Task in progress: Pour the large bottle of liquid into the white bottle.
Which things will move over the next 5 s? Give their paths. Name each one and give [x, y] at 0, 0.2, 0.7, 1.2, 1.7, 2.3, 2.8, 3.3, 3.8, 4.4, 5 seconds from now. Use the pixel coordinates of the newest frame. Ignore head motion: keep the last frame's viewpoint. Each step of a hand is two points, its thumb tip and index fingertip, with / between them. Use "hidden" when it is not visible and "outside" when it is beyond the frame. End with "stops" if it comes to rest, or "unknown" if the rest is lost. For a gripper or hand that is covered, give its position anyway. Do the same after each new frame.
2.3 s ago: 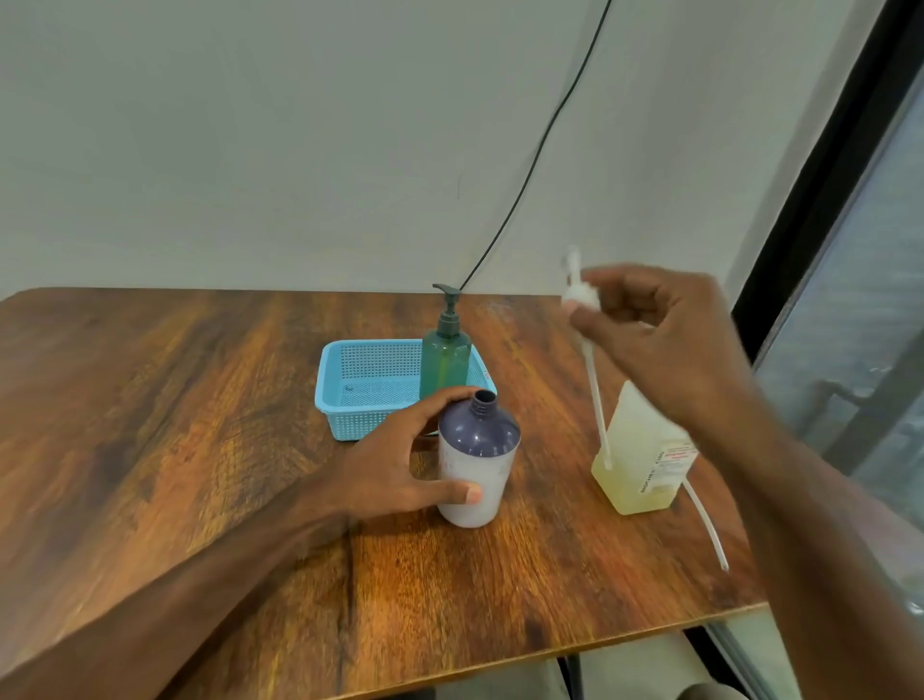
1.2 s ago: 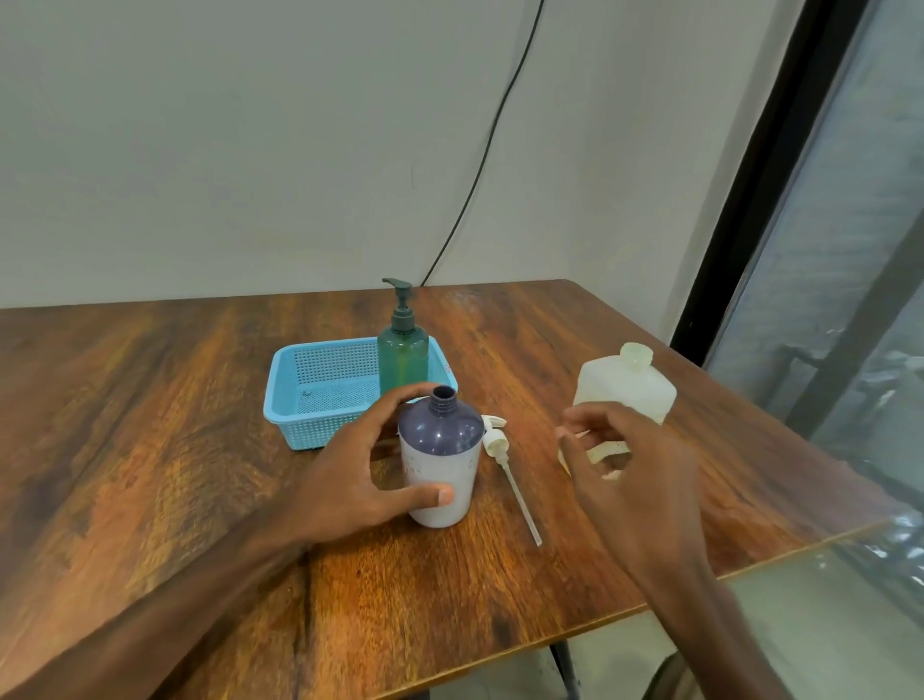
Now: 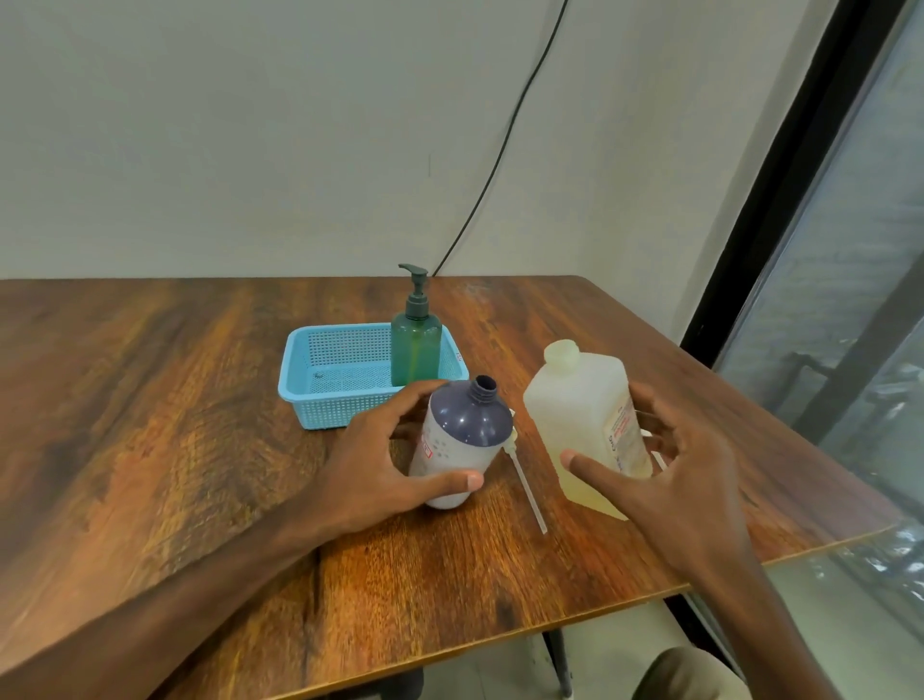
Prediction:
large translucent rectangular bottle: [589, 430] [582, 421] [589, 412] [589, 408] [591, 389] [590, 375] stops
left hand: [478, 480]/[456, 382] [478, 479]/[457, 379] [480, 493]/[457, 384] [479, 491]/[458, 383] [484, 492]/[462, 385] stops
right hand: [569, 469]/[611, 382] [572, 474]/[604, 386] [587, 472]/[605, 387] [595, 459]/[596, 380] [598, 443]/[590, 355] [609, 425]/[588, 335] [608, 416]/[582, 325] [610, 411]/[582, 323] [611, 410]/[581, 323] [616, 406]/[578, 318] [617, 404]/[573, 315]

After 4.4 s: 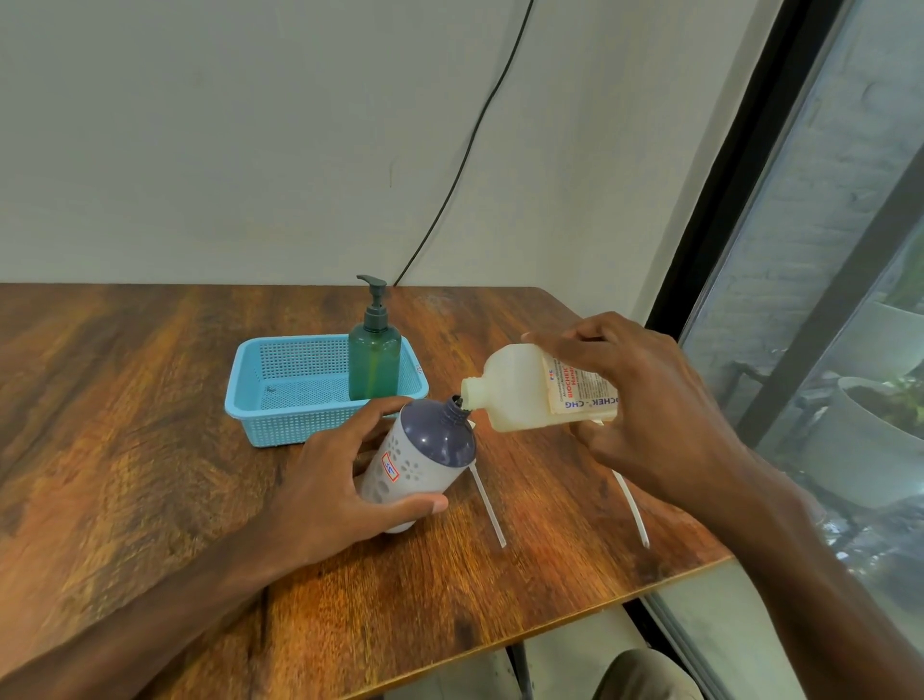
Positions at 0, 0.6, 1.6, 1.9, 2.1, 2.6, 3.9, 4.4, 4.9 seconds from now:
right hand: [571, 418]/[534, 332] [572, 416]/[529, 329] [572, 414]/[529, 327] [572, 415]/[531, 330] [571, 413]/[531, 330] [570, 414]/[530, 331] [568, 409]/[522, 325] [565, 405]/[520, 321] [562, 405]/[518, 319]

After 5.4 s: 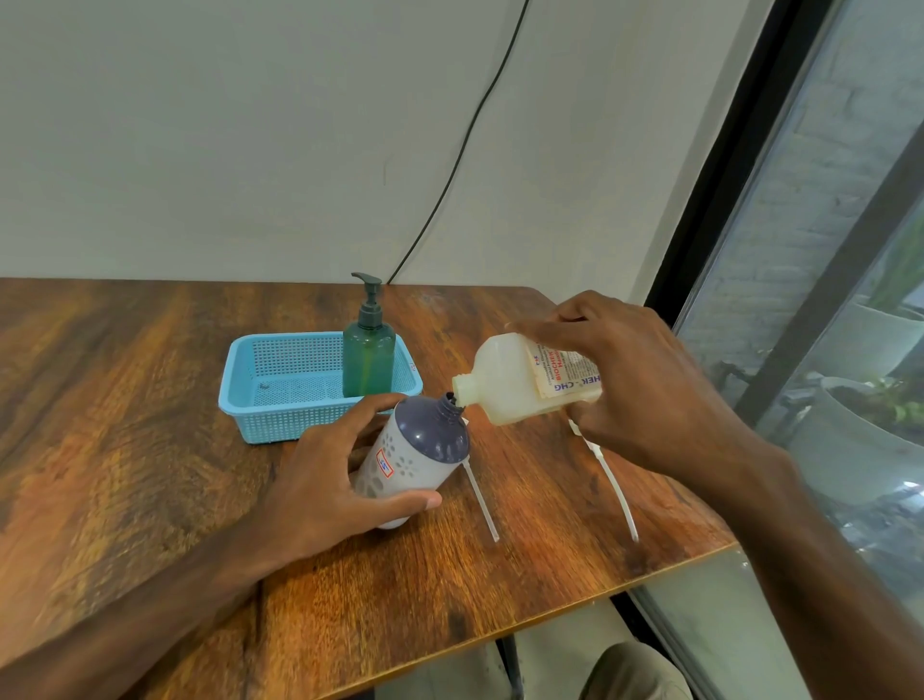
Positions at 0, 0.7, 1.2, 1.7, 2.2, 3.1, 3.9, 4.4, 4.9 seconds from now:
large translucent rectangular bottle: [531, 374] [530, 372] [530, 372] [529, 370] [528, 367] [524, 366] [521, 362] [515, 358] [503, 353]
right hand: [557, 400]/[511, 316] [553, 397]/[509, 312] [553, 394]/[508, 311] [555, 389]/[501, 305] [551, 389]/[498, 302] [544, 377]/[492, 298] [543, 372]/[484, 294] [536, 366]/[469, 288] [524, 357]/[458, 287]

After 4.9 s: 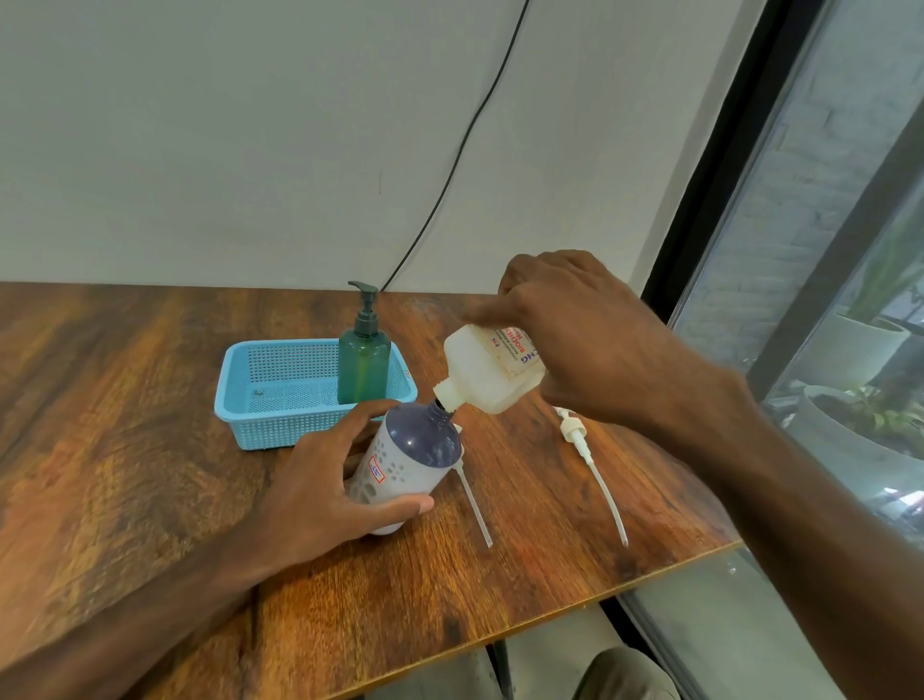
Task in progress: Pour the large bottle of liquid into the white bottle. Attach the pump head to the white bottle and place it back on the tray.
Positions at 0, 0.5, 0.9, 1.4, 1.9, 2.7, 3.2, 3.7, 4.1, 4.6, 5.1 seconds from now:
white pump head with short straight tube: [465, 485] [465, 485] [465, 485] [465, 485] [465, 485] [465, 485] [465, 485] [465, 485] [465, 485] [445, 448] [461, 453]
large translucent rectangular bottle: [498, 361] [478, 350] [467, 346] [459, 341] [452, 335] [455, 335] [484, 386] [522, 403] [494, 384] stops
left hand: [430, 513]/[405, 401] [428, 509]/[401, 400] [426, 508]/[398, 398] [425, 507]/[394, 396] [426, 506]/[398, 396] [428, 506]/[399, 398] [426, 503]/[397, 398] [421, 501]/[386, 408] [428, 503]/[389, 401] stops
right hand: [518, 365]/[455, 296] [502, 346]/[439, 286] [493, 344]/[431, 287] [487, 335]/[433, 279] [478, 331]/[428, 277] [480, 332]/[430, 279] [517, 426]/[488, 336] [497, 428]/[547, 378] [504, 433]/[585, 373] [437, 459]/[434, 445] [443, 456]/[437, 436]

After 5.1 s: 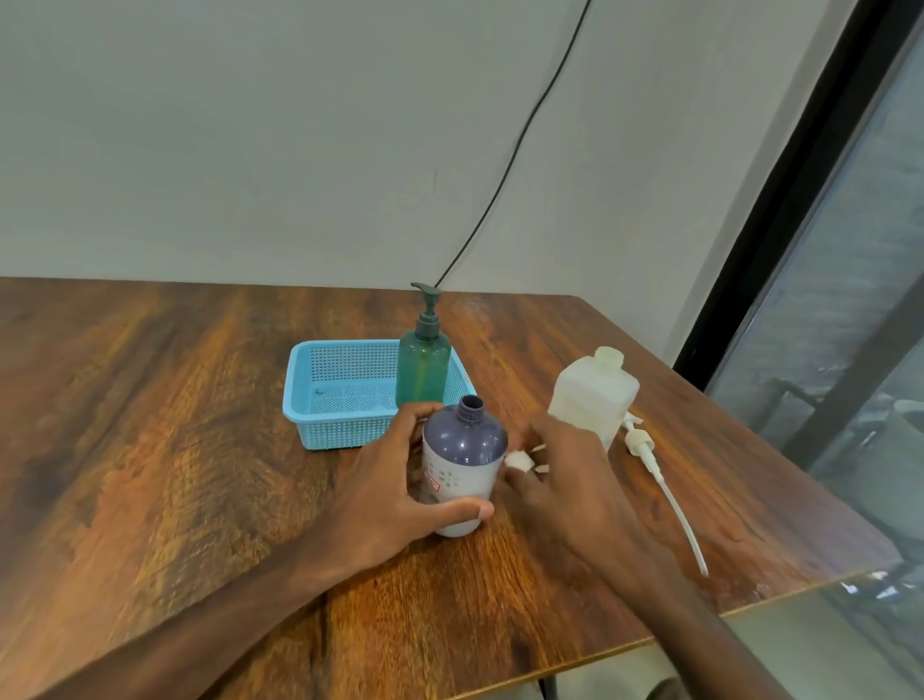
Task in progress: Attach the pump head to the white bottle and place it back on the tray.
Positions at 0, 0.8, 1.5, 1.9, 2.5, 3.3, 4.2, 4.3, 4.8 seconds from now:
white bottle with purple top: [462, 466] [461, 468] [458, 469] [458, 469] [460, 469] [476, 480] stops
white pump head with short straight tube: [525, 465] [496, 290] [473, 384] [474, 389] [474, 392] [484, 398] stops
left hand: [495, 513]/[452, 405] [491, 510]/[455, 412] [492, 506]/[455, 407] [490, 507]/[456, 407] [496, 510]/[460, 402] [520, 421]/[473, 386] [507, 416]/[476, 369] [496, 420]/[474, 366] [508, 417]/[478, 379]
right hand: [508, 467]/[502, 447] [494, 257]/[511, 192] [465, 399]/[471, 352] [464, 408]/[474, 365] [457, 418]/[474, 377] [463, 459]/[474, 415] [462, 462]/[477, 403] [461, 463]/[483, 393] [461, 462]/[476, 402]

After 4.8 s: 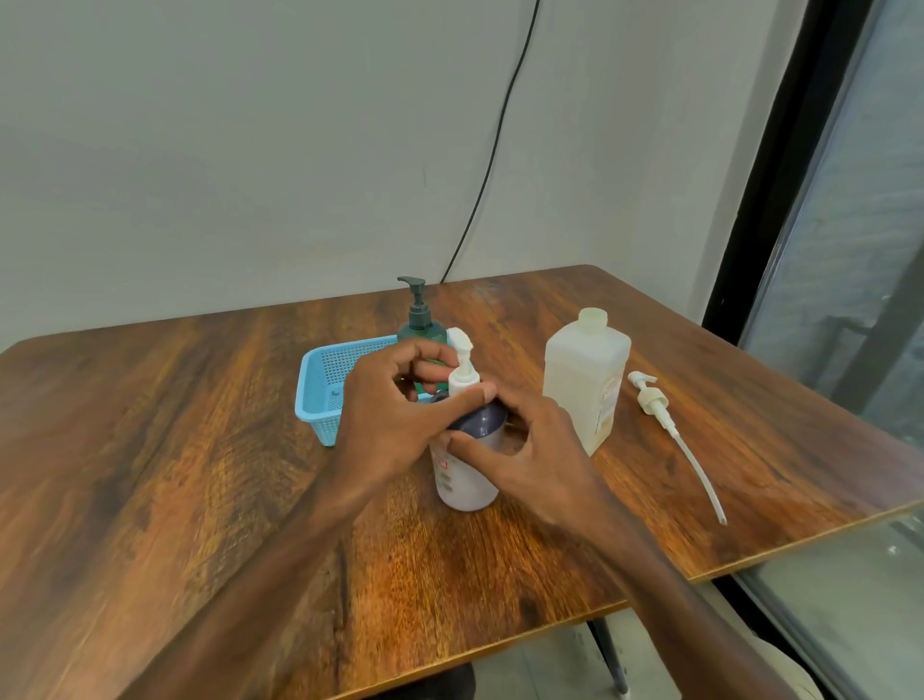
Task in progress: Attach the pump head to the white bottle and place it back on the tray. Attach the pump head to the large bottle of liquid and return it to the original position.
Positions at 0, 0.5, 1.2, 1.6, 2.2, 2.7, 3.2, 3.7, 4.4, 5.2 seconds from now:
white bottle with purple top: [468, 449] [467, 449] [469, 447] [468, 445] [341, 329] [359, 364] stops
white pump head with short straight tube: [463, 374] [464, 372] [468, 375] [469, 377] [329, 255] [350, 313] stops
large translucent rectangular bottle: [585, 381] [585, 381] [585, 381] [585, 381] [585, 381] [585, 381] [585, 381] [585, 381] [561, 391] [564, 392]
white pump head with long curved tube: [677, 436] [677, 436] [677, 436] [677, 436] [677, 436] [677, 436] [677, 436] [677, 436] [657, 434] [595, 191]
left hand: [489, 389]/[457, 357] [487, 389]/[467, 356] [481, 391]/[478, 367] [501, 469]/[463, 408] [371, 336]/[337, 312] [382, 379]/[354, 349] [375, 393]/[310, 339] [606, 385]/[539, 314] [588, 385]/[550, 311] [586, 389]/[542, 320]
right hand: [447, 437]/[461, 380] [448, 436]/[465, 373] [456, 438]/[469, 372] [478, 491]/[478, 440] [427, 475]/[431, 436] [435, 487]/[432, 469] [452, 481]/[443, 459] [631, 406]/[633, 401] [610, 399]/[619, 384] [616, 111]/[615, 83]

